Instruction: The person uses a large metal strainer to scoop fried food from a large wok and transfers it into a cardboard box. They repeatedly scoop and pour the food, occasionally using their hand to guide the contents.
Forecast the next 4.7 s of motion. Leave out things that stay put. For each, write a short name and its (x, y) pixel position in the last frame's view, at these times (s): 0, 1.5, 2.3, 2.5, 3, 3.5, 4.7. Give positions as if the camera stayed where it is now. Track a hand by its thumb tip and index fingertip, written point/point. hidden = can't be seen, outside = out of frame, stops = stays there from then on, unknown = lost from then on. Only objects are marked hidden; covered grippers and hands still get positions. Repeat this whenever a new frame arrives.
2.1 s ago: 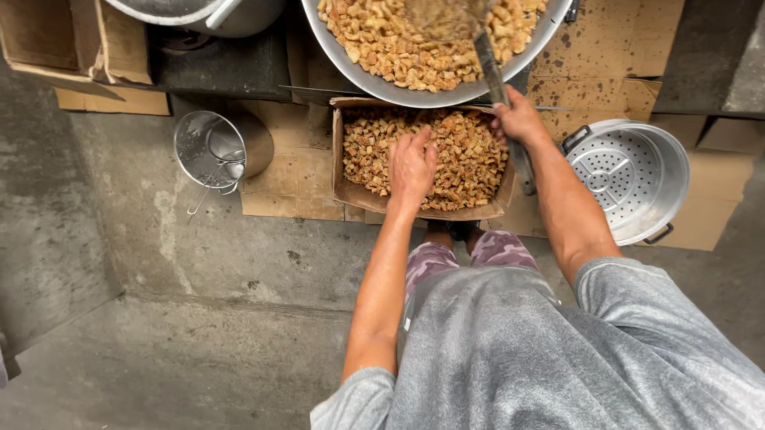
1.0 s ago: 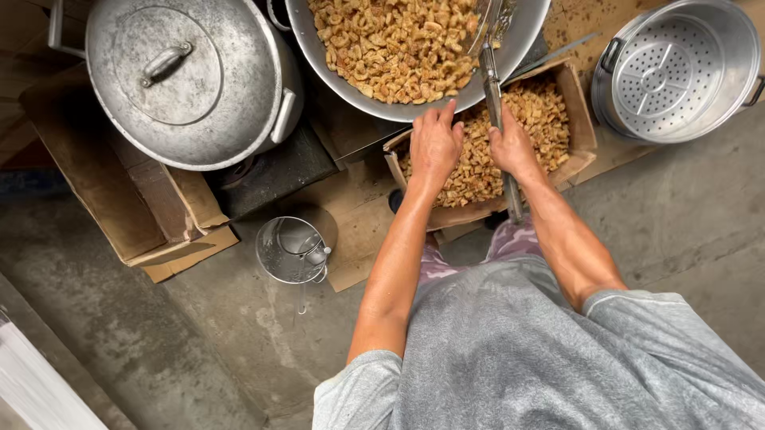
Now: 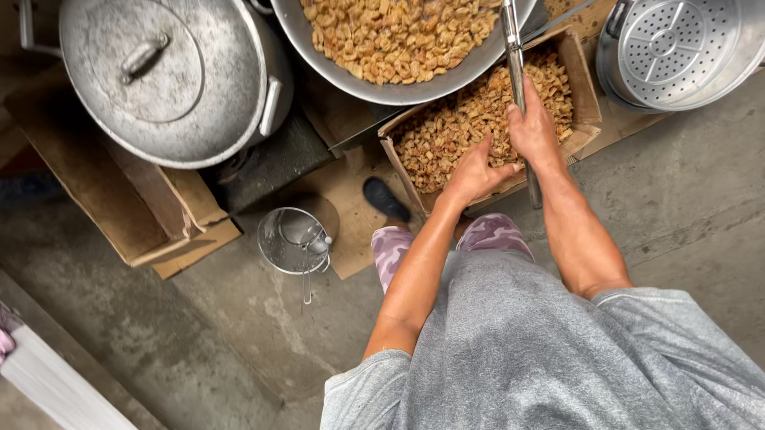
large long-handled metal wire strainer: (512, 36) (442, 125) (473, 105) (479, 104) (479, 104) hidden hidden
left hand: (518, 170)/(486, 132) (442, 237)/(423, 194) (428, 191)/(420, 171) (395, 186)/(387, 175) (364, 196)/(362, 190) (352, 202)/(349, 194) (357, 216)/(355, 211)
right hand: (510, 105)/(529, 71) (427, 183)/(446, 161) (477, 179)/(489, 155) (425, 193)/(427, 184) (372, 189)/(372, 183) (368, 181)/(366, 177) (368, 198)/(372, 197)

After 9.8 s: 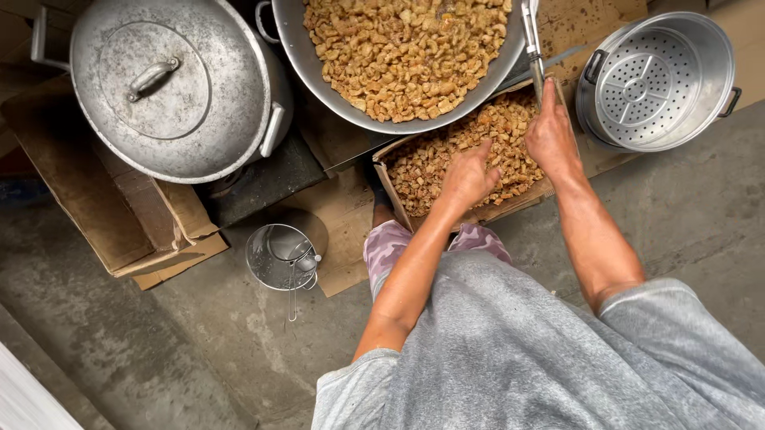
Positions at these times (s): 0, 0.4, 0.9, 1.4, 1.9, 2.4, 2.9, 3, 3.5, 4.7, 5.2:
large long-handled metal wire strainer: (532, 36) (482, 98) (444, 103) (445, 115) (494, 127) (436, 137) (414, 128) (412, 130) (443, 136) (408, 117) (421, 127)
left hand: (498, 173)/(486, 138) (473, 216)/(448, 178) (445, 241)/(415, 196) (453, 223)/(425, 188) (465, 247)/(457, 216) (401, 239)/(395, 205) (396, 253)/(384, 216) (395, 249)/(385, 213) (437, 254)/(425, 218) (432, 244)/(404, 208) (440, 259)/(431, 217)
right hand: (539, 116)/(556, 77) (461, 170)/(482, 144) (429, 183)/(442, 161) (431, 172)/(440, 159) (458, 194)/(485, 176) (404, 195)/(419, 180) (388, 203)/(397, 188) (388, 200)/(396, 187) (421, 204)/(437, 187) (406, 197)/(411, 187) (417, 200)/(426, 189)

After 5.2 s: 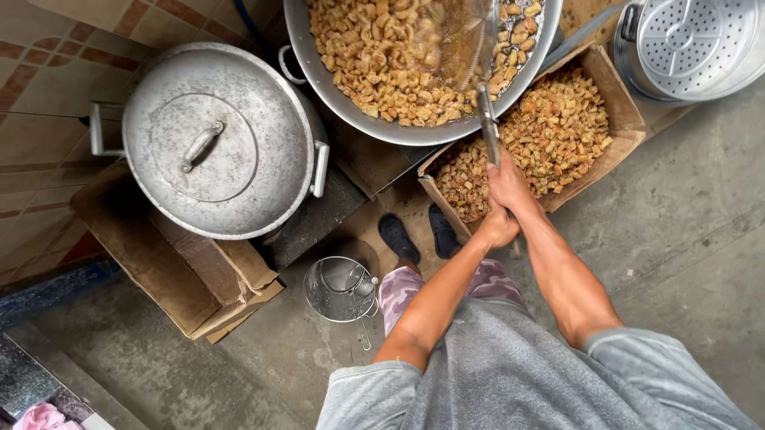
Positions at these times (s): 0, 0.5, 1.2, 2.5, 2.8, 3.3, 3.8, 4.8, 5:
large long-handled metal wire strainer: (483, 90) (505, 117) (510, 88) (446, 24) (421, 42) (417, 49) (423, 59) (475, 76) (481, 83)
left hand: (531, 224)/(507, 184) (467, 173)/(463, 169) (481, 157)/(475, 151) (452, 148)/(444, 136) (441, 149)/(432, 136) (440, 149)/(431, 137) (442, 149)/(434, 137) (461, 139)/(453, 128) (464, 139)/(456, 128)
right hand: (493, 167)/(498, 154) (510, 200)/(513, 186) (550, 156)/(554, 129) (489, 67)/(485, 46) (479, 81)/(471, 63) (474, 75)/(465, 61) (486, 94)/(476, 76) (535, 107)/(525, 84) (544, 117)/(537, 97)

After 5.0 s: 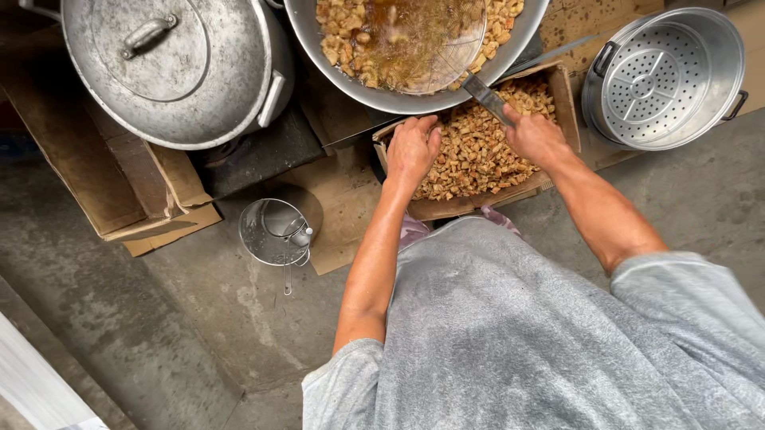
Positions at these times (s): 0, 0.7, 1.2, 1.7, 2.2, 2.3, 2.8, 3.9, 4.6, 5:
large long-handled metal wire strainer: (469, 81) (495, 45) (468, 24) (454, 40) (440, 46) (443, 72) (470, 67) (492, 51) (479, 33) (471, 16)
left hand: (437, 131)/(433, 118) (430, 130)/(429, 117) (425, 132)/(424, 119) (422, 131)/(422, 117) (422, 127)/(421, 115) (424, 126)/(422, 113) (431, 126)/(430, 114) (438, 135)/(438, 123) (417, 147)/(419, 136) (415, 145)/(416, 135)
right hand: (518, 132)/(517, 111) (517, 119)/(526, 98) (492, 93)/(501, 74) (479, 101)/(484, 83) (484, 112)/(486, 90) (490, 124)/(488, 102) (510, 114)/(507, 89) (512, 120)/(517, 99) (485, 92)/(494, 74) (484, 81)/(488, 63)

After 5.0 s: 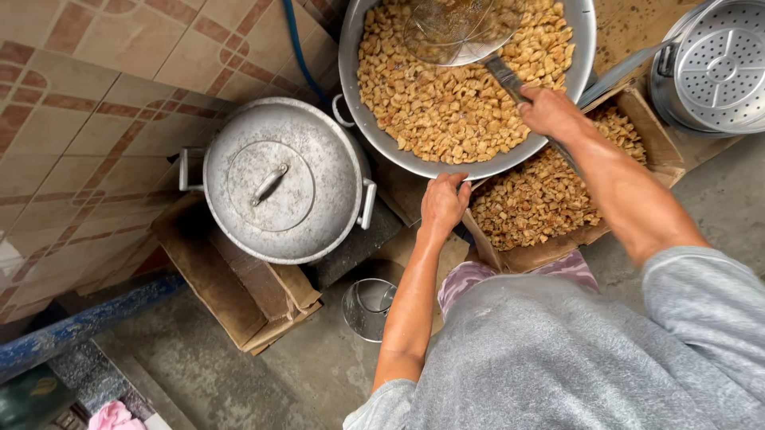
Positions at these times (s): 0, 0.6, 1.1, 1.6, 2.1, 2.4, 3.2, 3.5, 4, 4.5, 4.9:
large long-handled metal wire strainer: (490, 60) (446, 89) (448, 91) (440, 79) (461, 88) (441, 87) (424, 79) (440, 65) (432, 49) (425, 69) (400, 14)
left hand: (467, 183)/(465, 173) (465, 178)/(463, 170) (467, 174)/(464, 166) (468, 172)/(465, 163) (472, 163)/(469, 154) (467, 154)/(459, 144) (445, 143)/(416, 135) (445, 138)/(417, 132) (444, 134)/(419, 134) (443, 131)/(416, 129) (446, 137)/(419, 136)
right hand: (517, 110)/(516, 92) (505, 122)/(497, 105) (499, 117)/(489, 104) (504, 110)/(494, 97) (519, 104)/(508, 89) (506, 102)/(496, 87) (488, 64)/(475, 56) (509, 43)/(489, 33) (500, 18)/(478, 11) (482, 80)/(480, 76) (486, 12)/outside

